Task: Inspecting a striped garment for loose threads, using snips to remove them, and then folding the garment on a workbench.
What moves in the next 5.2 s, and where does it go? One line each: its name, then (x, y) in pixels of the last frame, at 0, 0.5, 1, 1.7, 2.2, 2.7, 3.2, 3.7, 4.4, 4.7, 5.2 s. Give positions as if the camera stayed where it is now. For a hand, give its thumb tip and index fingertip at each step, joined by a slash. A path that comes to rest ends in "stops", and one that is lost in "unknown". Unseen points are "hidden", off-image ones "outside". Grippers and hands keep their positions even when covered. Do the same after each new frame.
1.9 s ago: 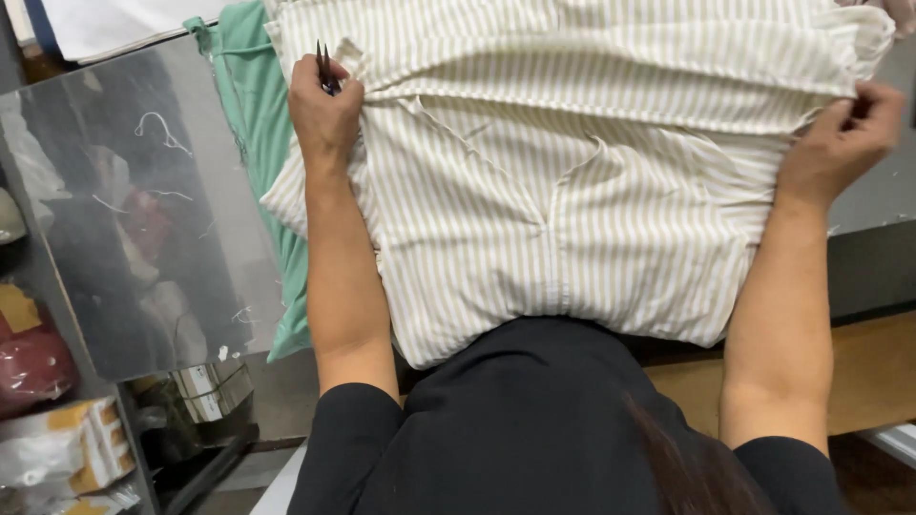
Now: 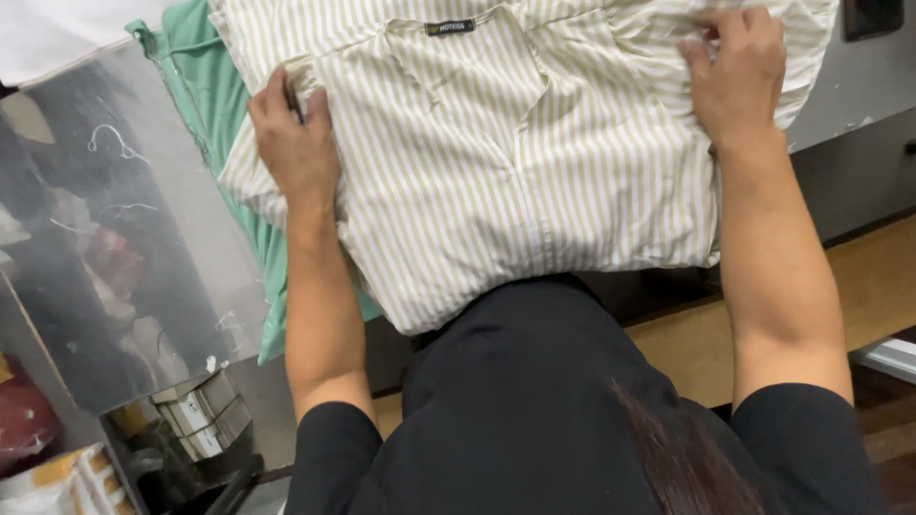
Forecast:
beige and white striped blouse: (515, 150) (517, 142) (520, 131) (493, 176) (499, 210) (500, 221) (498, 209) (486, 195) (555, 159) stops
small dark thread snips: (292, 97) (295, 124) (299, 160) (349, 286) (372, 239) (356, 230) (352, 220) (360, 218) (605, 236) (679, 176) (640, 169)

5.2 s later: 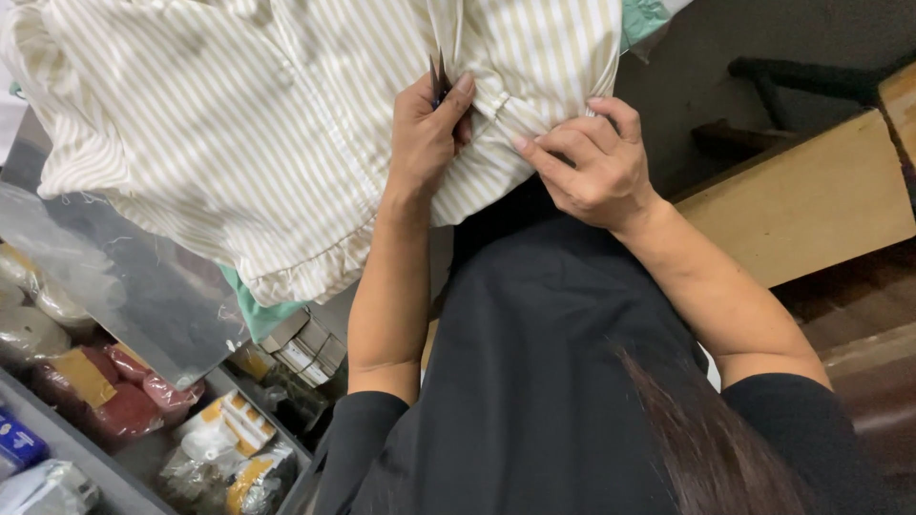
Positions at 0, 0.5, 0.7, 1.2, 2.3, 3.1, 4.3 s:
beige and white striped blouse: (308, 122) (328, 117) (334, 115) (355, 126) (357, 138) (335, 143) (352, 149)
small dark thread snips: (439, 83) (432, 79) (433, 79) (550, 143) (545, 143) (508, 114) (519, 126)
left hand: (469, 79)/(462, 113) (463, 70)/(459, 104) (468, 70)/(461, 100) (581, 133)/(575, 94) (592, 142)/(573, 128) (551, 108)/(557, 109) (564, 137)/(564, 114)
right hand: (536, 135)/(515, 135) (645, 131)/(658, 117) (608, 138)/(619, 111) (590, 134)/(614, 158) (602, 135)/(602, 146) (575, 132)/(587, 121) (580, 128)/(589, 133)

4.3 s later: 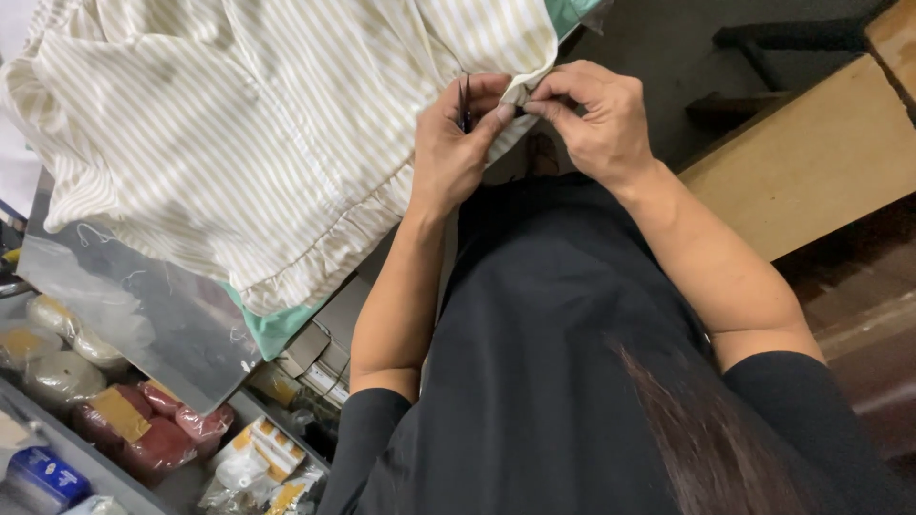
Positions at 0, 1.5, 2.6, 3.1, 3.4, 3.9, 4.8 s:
beige and white striped blouse: (293, 136) (304, 137) (287, 146) (283, 140) (280, 137) (274, 139) (286, 126)
small dark thread snips: (465, 103) hidden (451, 183) (479, 126) (477, 115) (480, 104) (512, 98)
left hand: (510, 107)/(507, 86) (504, 133)/(512, 99) (487, 164)/(459, 132) (500, 117)/(489, 89) (495, 117)/(486, 92) (499, 94)/(482, 65) (514, 105)/(510, 81)
right hand: (526, 98)/(534, 101) (543, 83)/(551, 86) (625, 111)/(623, 100) (537, 93)/(543, 95) (532, 97)/(535, 87) (534, 77)/(539, 82) (541, 69)/(548, 86)

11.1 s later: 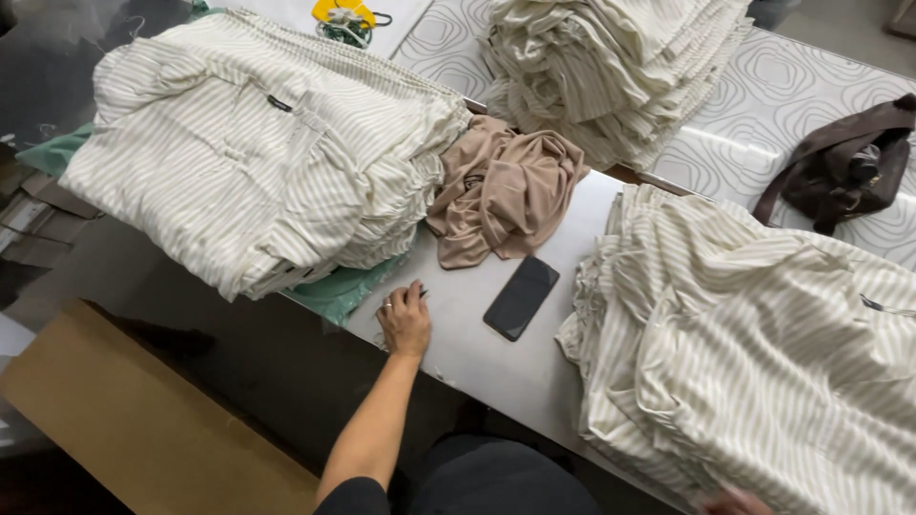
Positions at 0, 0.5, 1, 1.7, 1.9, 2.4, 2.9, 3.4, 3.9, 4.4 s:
small dark thread snips: (421, 295) (423, 292) (420, 290) (179, 341) (107, 315) outside outside outside stops
left hand: (422, 300)/(418, 283) (428, 294)/(421, 277) (423, 293)/(422, 283) (191, 338)/(204, 336) (120, 300)/(139, 305) outside/(18, 168) outside outside stops

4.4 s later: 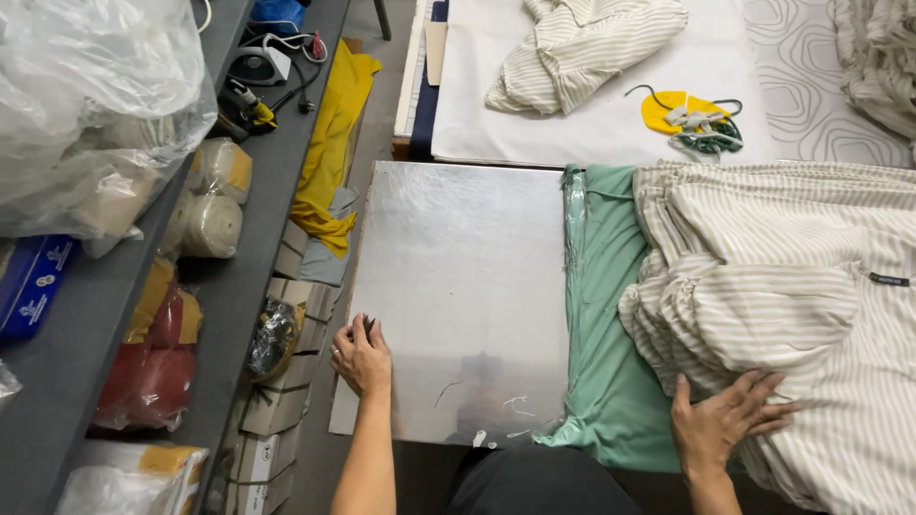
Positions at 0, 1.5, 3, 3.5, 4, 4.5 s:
small dark thread snips: (368, 326) (398, 337) (719, 313) (784, 360) (864, 418) (717, 236)
beige and white striped blouse: (801, 365) (801, 365) (843, 379) (904, 386) outside (900, 415)
left hand: (377, 322)/(363, 315) (416, 325)/(401, 318) (732, 302)/(721, 293) (830, 352)/(839, 352) (868, 420)/(890, 406) (737, 239)/(714, 238)
right hand: (682, 379)/(756, 370) (634, 435)/(639, 424) outside outside (890, 428)/(874, 397) (910, 456)/(884, 407)

